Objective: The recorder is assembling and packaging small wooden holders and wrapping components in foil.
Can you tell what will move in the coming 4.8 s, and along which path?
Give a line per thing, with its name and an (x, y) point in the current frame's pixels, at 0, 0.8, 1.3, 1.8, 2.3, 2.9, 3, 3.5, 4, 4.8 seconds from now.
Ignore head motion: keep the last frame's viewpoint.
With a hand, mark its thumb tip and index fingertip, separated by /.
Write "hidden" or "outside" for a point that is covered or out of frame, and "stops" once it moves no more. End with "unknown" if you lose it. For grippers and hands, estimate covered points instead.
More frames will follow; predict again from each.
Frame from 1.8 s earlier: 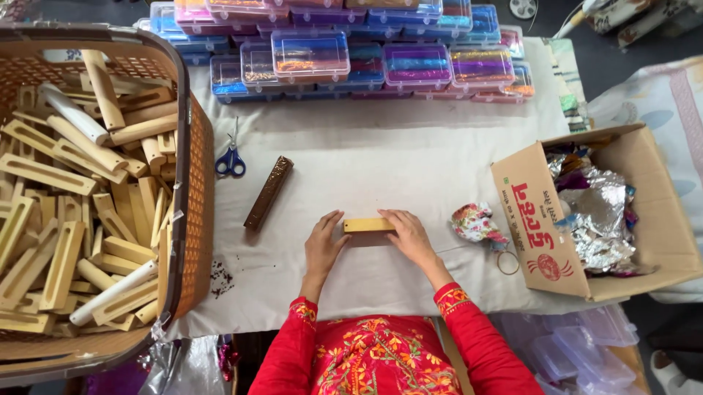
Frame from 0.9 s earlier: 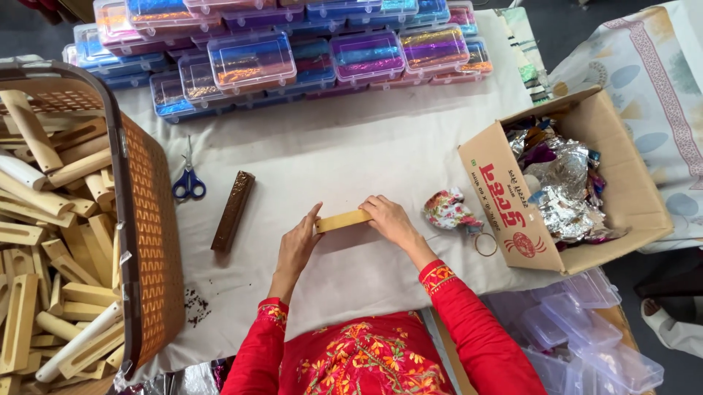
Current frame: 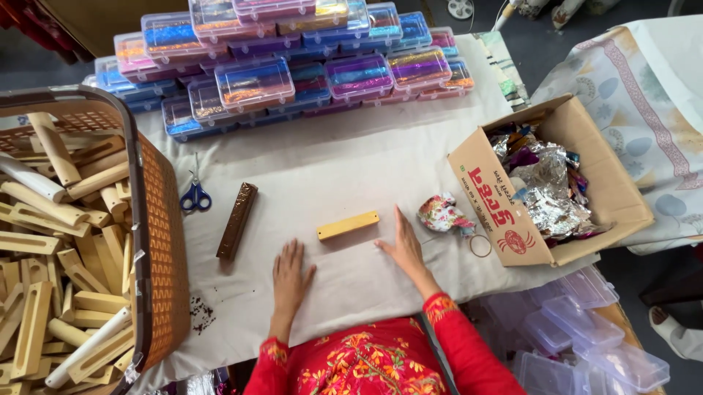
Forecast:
orange and silver foil sheet: (546, 181) (546, 181) (546, 181) (546, 181) (546, 181) (540, 192) (544, 187) (552, 171) (622, 128) (447, 263)
round pale stone: hidden (518, 184) (518, 184) (518, 184) (518, 184) (518, 184) (518, 184) (518, 184) (518, 184) (494, 183)
left hand: (314, 267)/(297, 241) (319, 291)/(300, 267) (364, 296)/(360, 266) (363, 293)/(360, 266) (357, 284)/(355, 265) (355, 286)/(351, 269) (354, 286)/(350, 270) (356, 287)/(352, 270) (366, 273)/(364, 255) (403, 258)/(414, 222)
right hand: (374, 247)/(394, 206) (377, 267)/(397, 241) (377, 265)/(396, 240) (382, 263)/(395, 241) (558, 183)/(559, 177) (549, 176)/(548, 169) (555, 173)/(553, 165) (577, 162)/(573, 151) (596, 155)/(595, 147) (497, 181)/(497, 175)

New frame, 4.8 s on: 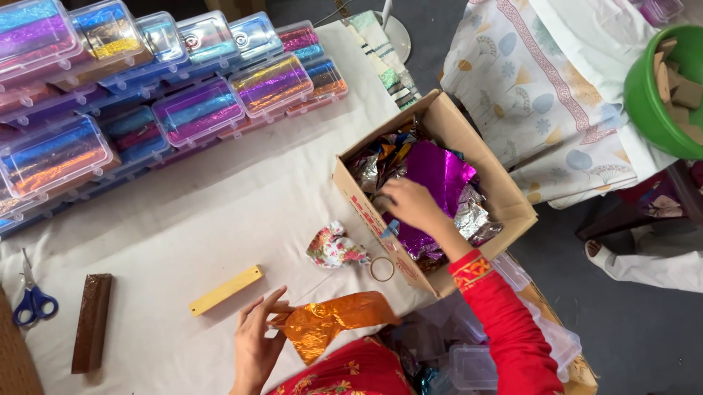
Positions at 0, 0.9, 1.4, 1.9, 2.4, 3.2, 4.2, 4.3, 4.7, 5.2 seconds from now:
orange and silver foil sheet: (333, 320) (318, 335) (289, 320) (298, 323) (321, 323) (312, 334) (311, 341) (310, 341) (316, 342) (303, 344)
round pale stone: (382, 201) (387, 205) (398, 183) (425, 179) (422, 191) (420, 184) (399, 201) (399, 201) (399, 201) (395, 207)
left hand: (285, 326)/(283, 288) (270, 337)/(270, 300) (279, 339)/(270, 301) (281, 338)/(274, 301) (276, 342)/(274, 303) (277, 350)/(277, 312) (267, 352)/(276, 314) (274, 349)/(277, 314) (271, 351)/(277, 316) (264, 357)/(268, 322)
right hand: (382, 200)/(382, 193) (390, 218)/(395, 208) (392, 192)/(407, 178) (426, 178)/(437, 171) (423, 192)/(435, 178) (412, 196)/(431, 173) (397, 212)/(408, 182) (395, 214)/(408, 183) (396, 211)/(409, 180) (408, 182)/(420, 159)

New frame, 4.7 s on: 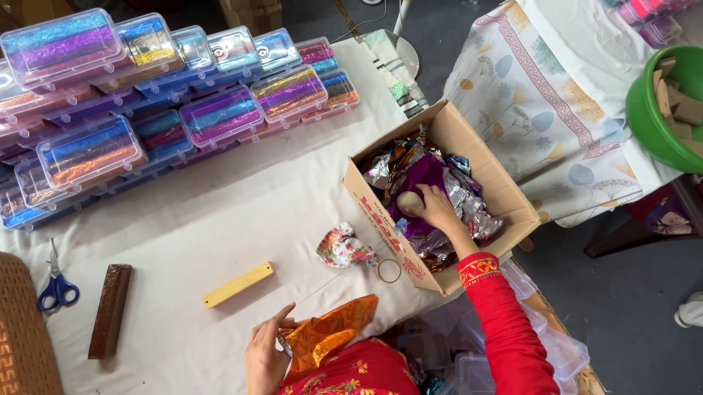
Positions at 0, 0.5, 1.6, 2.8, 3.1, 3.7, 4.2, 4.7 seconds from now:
slotted wooden holder base: (238, 285) (238, 285) (238, 285) hidden hidden (244, 288) (281, 269) (251, 306)
flat wooden holder lid: (237, 283) (237, 283) (237, 283) hidden hidden (243, 286) (280, 265) (250, 302)
orange and silver foil sheet: (327, 331) (315, 332) (211, 382) (237, 314) (233, 302) (223, 304) (224, 299) (247, 285)
left hand: (283, 339)/(290, 305) (277, 345)/(282, 310) (172, 384)/(162, 356) (146, 325)/(124, 320) (236, 333)/(215, 313) (231, 327)/(200, 312) (243, 324)/(212, 301) (258, 320)/(219, 291)
right hand: (407, 212)/(419, 184) (419, 181)/(430, 159) (216, 354)/(202, 344) (247, 275)/(252, 282) (242, 267)/(250, 260) (258, 293)/(238, 274) (292, 282)/(293, 263) (268, 309)/(261, 290)

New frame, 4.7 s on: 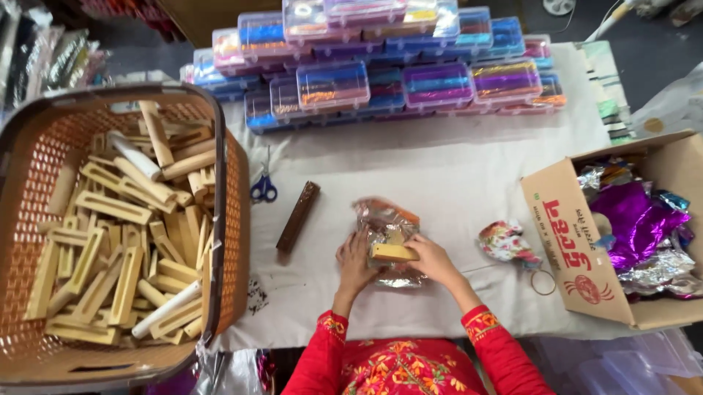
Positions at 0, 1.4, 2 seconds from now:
left hand: (386, 271)/(365, 231) (370, 263)/(364, 248) (369, 260)/(365, 252)

